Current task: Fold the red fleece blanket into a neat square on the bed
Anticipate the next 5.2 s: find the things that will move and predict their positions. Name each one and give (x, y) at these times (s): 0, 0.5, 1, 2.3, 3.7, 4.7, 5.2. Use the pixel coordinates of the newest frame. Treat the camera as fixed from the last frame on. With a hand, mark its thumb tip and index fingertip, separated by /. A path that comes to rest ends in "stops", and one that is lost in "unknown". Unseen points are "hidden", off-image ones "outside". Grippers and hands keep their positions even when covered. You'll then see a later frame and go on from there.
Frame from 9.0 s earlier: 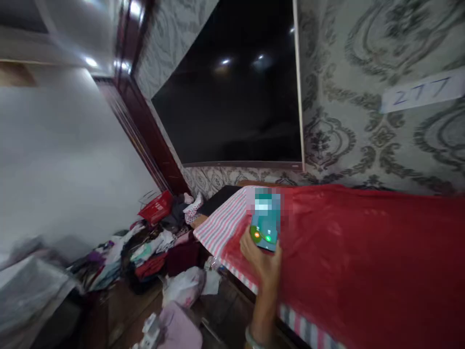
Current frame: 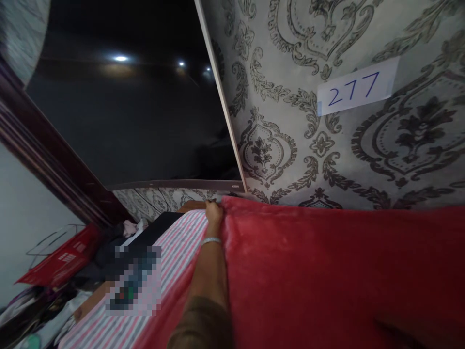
red fleece blanket: (349, 276) (333, 279) (335, 301) (349, 316) outside hidden outside
left hand: (220, 208)/(220, 204) (213, 216)/(211, 215) (203, 235)/(198, 238) (152, 320)/(153, 323) outside unknown

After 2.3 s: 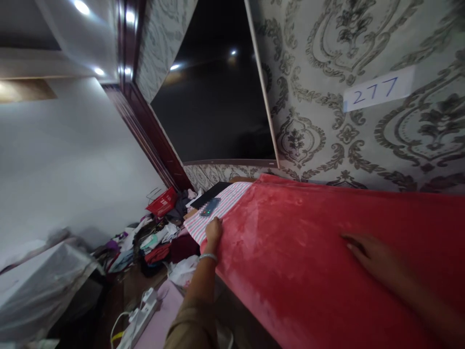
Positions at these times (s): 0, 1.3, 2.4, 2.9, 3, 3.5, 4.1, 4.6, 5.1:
red fleece blanket: (349, 262) (396, 286) hidden outside outside outside outside outside outside
left hand: (220, 220)/(219, 223) (209, 232)/(210, 237) unknown

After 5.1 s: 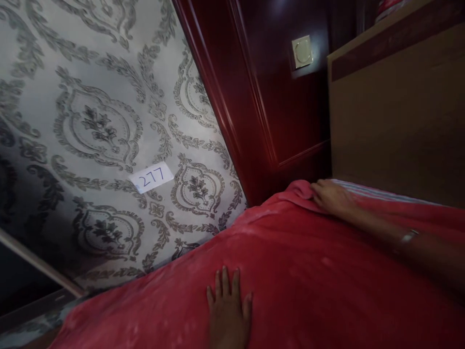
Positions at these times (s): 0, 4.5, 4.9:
red fleece blanket: (291, 281) hidden (303, 345)
left hand: (243, 294)/(235, 271) (246, 285)/(236, 264) (246, 285)/(237, 265)

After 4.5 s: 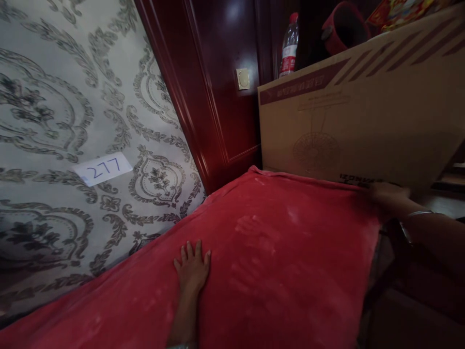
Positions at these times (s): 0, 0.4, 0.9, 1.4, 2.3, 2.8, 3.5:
red fleece blanket: hidden (243, 271) (251, 320) stops
left hand: (207, 252)/(198, 242) (207, 252)/(199, 242) (208, 255)/(198, 243) (211, 261)/(199, 249) outside outside outside

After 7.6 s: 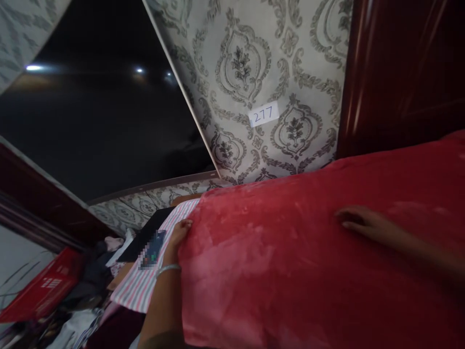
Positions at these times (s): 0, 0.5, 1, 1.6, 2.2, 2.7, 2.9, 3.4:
red fleece blanket: (327, 257) (315, 249) (315, 253) (314, 259) (310, 247) (323, 253) (330, 252) (339, 251)
left hand: (196, 223)/(192, 225) (192, 233)/(193, 228) unknown
right hand: (338, 222)/(334, 217) (301, 229)/(294, 215) (301, 233)/(292, 213) (302, 217)/(302, 222) (300, 219)/(299, 224) (349, 211)/(341, 212) (385, 211)/(373, 206) (383, 217)/(368, 201)

